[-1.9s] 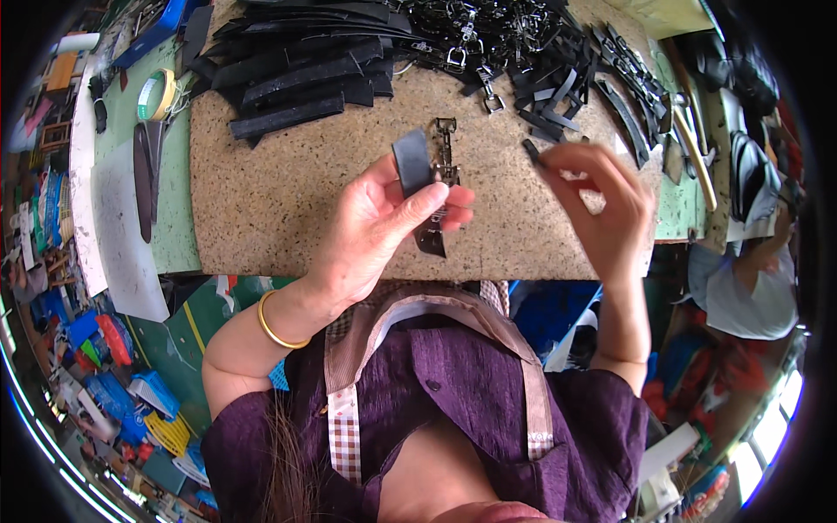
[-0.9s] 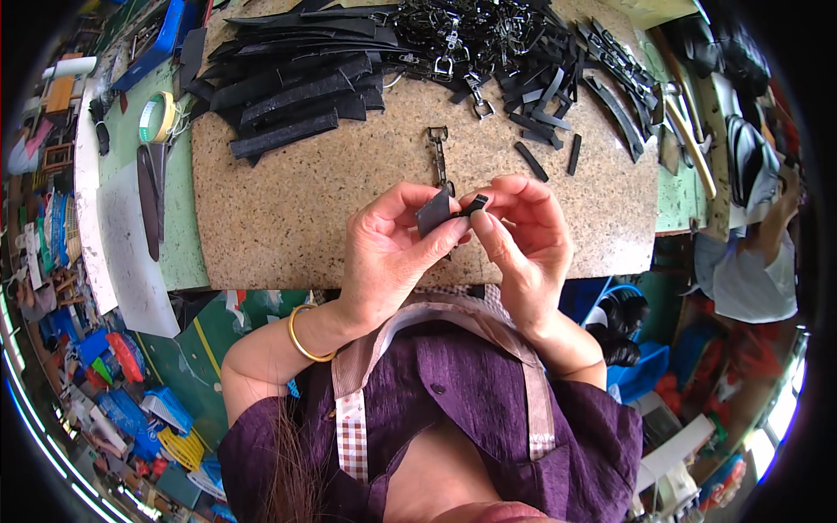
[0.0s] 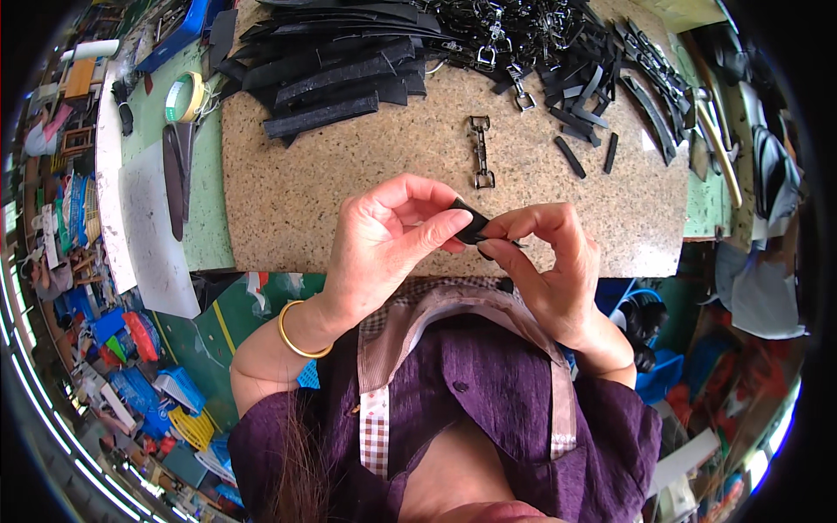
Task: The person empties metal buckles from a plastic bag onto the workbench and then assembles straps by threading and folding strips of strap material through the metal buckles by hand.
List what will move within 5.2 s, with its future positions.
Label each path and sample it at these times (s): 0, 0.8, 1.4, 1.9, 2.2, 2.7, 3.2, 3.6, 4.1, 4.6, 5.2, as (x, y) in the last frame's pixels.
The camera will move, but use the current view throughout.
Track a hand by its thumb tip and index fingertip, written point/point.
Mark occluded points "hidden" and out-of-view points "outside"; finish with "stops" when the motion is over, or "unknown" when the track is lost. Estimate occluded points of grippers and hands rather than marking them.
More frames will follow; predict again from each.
black strap with metal buckle: (473, 225) (500, 238) (496, 247) (485, 268) (483, 269) (491, 265) (504, 257) (555, 297) (669, 113) hidden hidden
metal double-ended buckle: (481, 152) (481, 152) (481, 152) (481, 152) (481, 152) (481, 152) (481, 152) (481, 152) (481, 152) (488, 174) (495, 204)
short narrow black strip: (569, 157) (569, 157) (569, 157) (569, 157) (569, 157) (569, 157) (569, 157) (569, 157) (569, 157) (546, 168) (509, 186)
left hand: (459, 218)/(457, 199) (461, 233)/(458, 209) (463, 250)/(463, 235) (466, 261)/(478, 237) (453, 260)/(464, 248) (438, 237)/(446, 232) (484, 265)/(484, 240) (557, 231)/(541, 227) (468, 126)/(486, 112) (494, 177)/(511, 160) (489, 197)/(489, 181)
right hand: (487, 247)/(514, 229) (482, 239)/(495, 227) (484, 242)/(492, 231) (489, 264)/(490, 260) (487, 254)/(479, 241) (497, 254)/(487, 242) (489, 278)/(487, 240) (597, 316)/(571, 307) (677, 126)/(695, 116) (574, 165)/(570, 163) (523, 208)/(522, 194)

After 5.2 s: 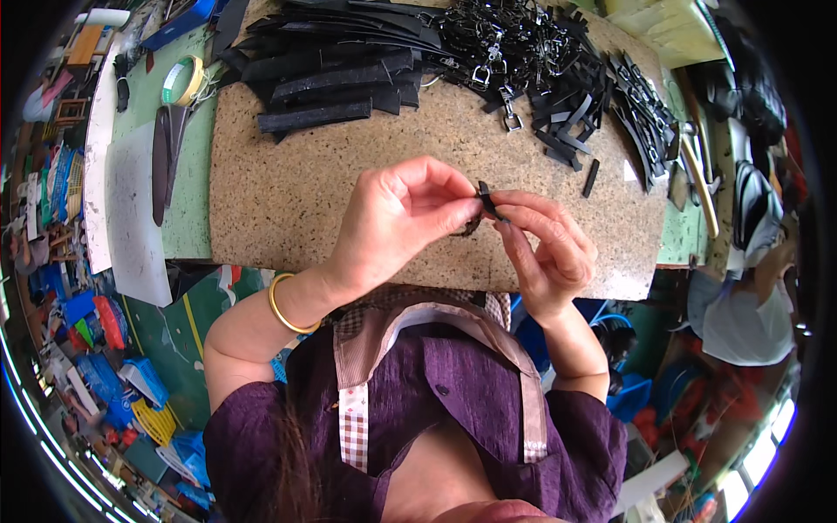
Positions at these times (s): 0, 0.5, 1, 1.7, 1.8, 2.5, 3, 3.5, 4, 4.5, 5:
metal double-ended buckle: (473, 218) (480, 215) (467, 233) (445, 270) (455, 274) (481, 268) (490, 268) (500, 269) (499, 264) (496, 258) (486, 266)
short narrow black strip: (488, 201) (491, 201) (484, 203) (445, 241) (457, 243) (484, 243) hidden hidden hidden hidden hidden
wide black strap piece: (314, 115) (314, 115) (311, 118) (383, 160) (374, 164) (473, 217) (459, 225) (463, 242) (464, 247) (483, 250) (460, 273)
left hand: (468, 211)/(469, 196) (470, 225)/(470, 211) (344, 127)/(353, 108) (350, 146)/(349, 127) (334, 148)/(335, 130) (446, 272)/(453, 220) (445, 212)/(442, 188) (439, 249)/(435, 215) (436, 250)/(434, 216) (440, 244)/(449, 230) (449, 258)/(465, 247)
right hand: (499, 224)/(500, 210) (492, 222)/(494, 210) (491, 214)/(485, 199) (454, 247)/(444, 228) (460, 257)/(451, 236) (486, 253)/(482, 235) (478, 262)/(484, 240) (468, 260)/(501, 237) (462, 257)/(484, 231) (462, 250)/(476, 238) (474, 274)/(480, 267)

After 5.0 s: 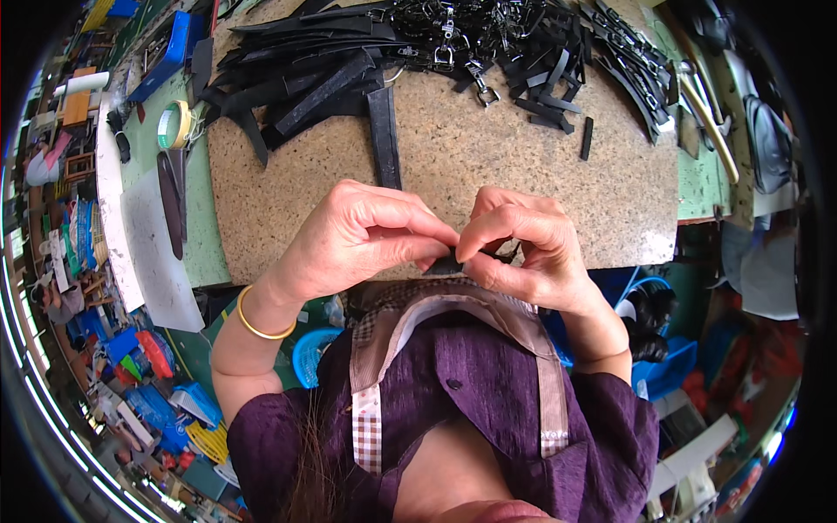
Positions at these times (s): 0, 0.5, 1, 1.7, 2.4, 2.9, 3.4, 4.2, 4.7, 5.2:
metal double-ended buckle: (483, 251) (476, 259) (459, 217) (434, 157) (467, 182) hidden hidden (463, 232) stops
short narrow black strip: (586, 139) (586, 139) (586, 139) (586, 139) (526, 195) (488, 188) (485, 195) (480, 223) hidden hidden
wide black strap piece: (451, 263) (473, 262) (475, 245) (444, 142) (482, 196) (499, 199) (483, 218) (462, 189) (444, 207) (451, 223)
left hand: (437, 249)/(453, 234) (431, 240)/(441, 233) (458, 226)/(465, 213) (406, 125)/(451, 108) (468, 194)/(486, 192) (477, 209)/(485, 197) (480, 216)/(488, 191) (457, 186)/(475, 182) (424, 198)/(430, 184) (429, 235)/(429, 207)
right hand: (468, 261)/(469, 254) (491, 251)/(484, 243) (499, 252)/(491, 236) (543, 181)/(533, 169) (545, 201)/(545, 190) (503, 206)/(504, 194) (489, 212)/(486, 191) (482, 228)/(481, 208) (472, 235)/(465, 214) (466, 240)/(496, 219)

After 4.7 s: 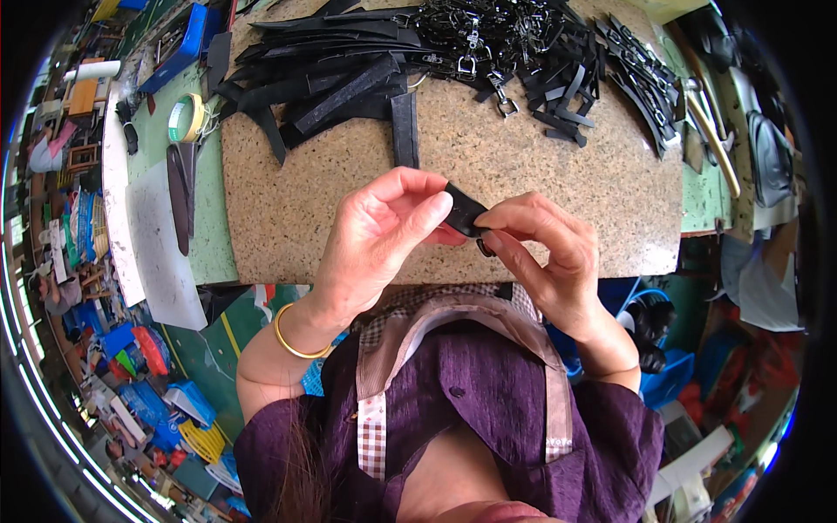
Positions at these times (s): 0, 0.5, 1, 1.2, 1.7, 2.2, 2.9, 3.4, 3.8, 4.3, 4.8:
metal double-ended buckle: (485, 245) (482, 241) (508, 237) (510, 247) (502, 245) (495, 244) (492, 213) (507, 194) (590, 134) hidden hidden
wide black strap piece: (466, 213) (471, 229) (488, 229) (491, 236) (478, 255) (499, 246) (485, 204) (498, 189) (572, 120) hidden hidden
left hand: (447, 203)/(453, 190) (450, 239)/(450, 212) (452, 229)/(450, 211) (462, 249)/(459, 237) (452, 252)/(467, 238) (450, 219)/(460, 218) (440, 180)/(440, 176) (432, 162)/(444, 159) (469, 194)/(407, 51) unknown
right hand: (490, 241)/(486, 221) (484, 246)/(515, 226) (474, 238)/(483, 220) (475, 236)/(485, 223) (479, 258)/(477, 248) (510, 241)/(498, 231) (531, 231)/(529, 202) (549, 215)/(542, 182) (637, 162)/(642, 145) (678, 93)/(677, 71) unknown

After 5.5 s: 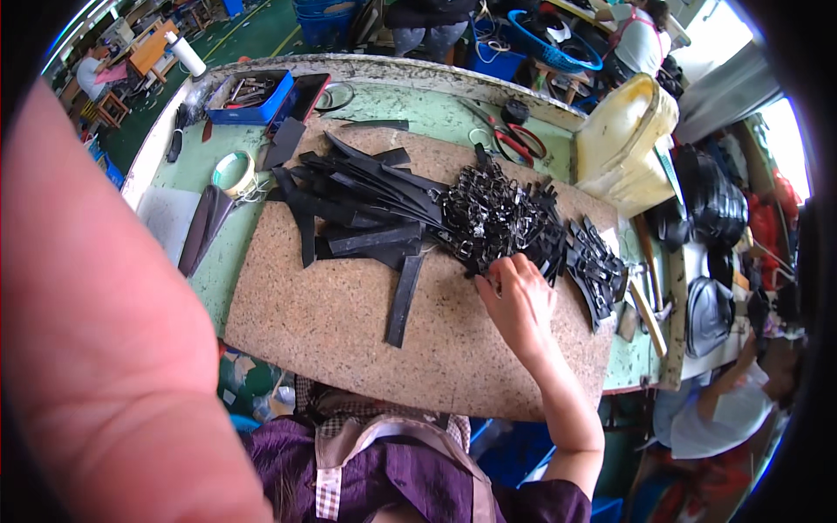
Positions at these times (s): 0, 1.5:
right hand: (488, 277)/(500, 273) (529, 303)/(533, 297)

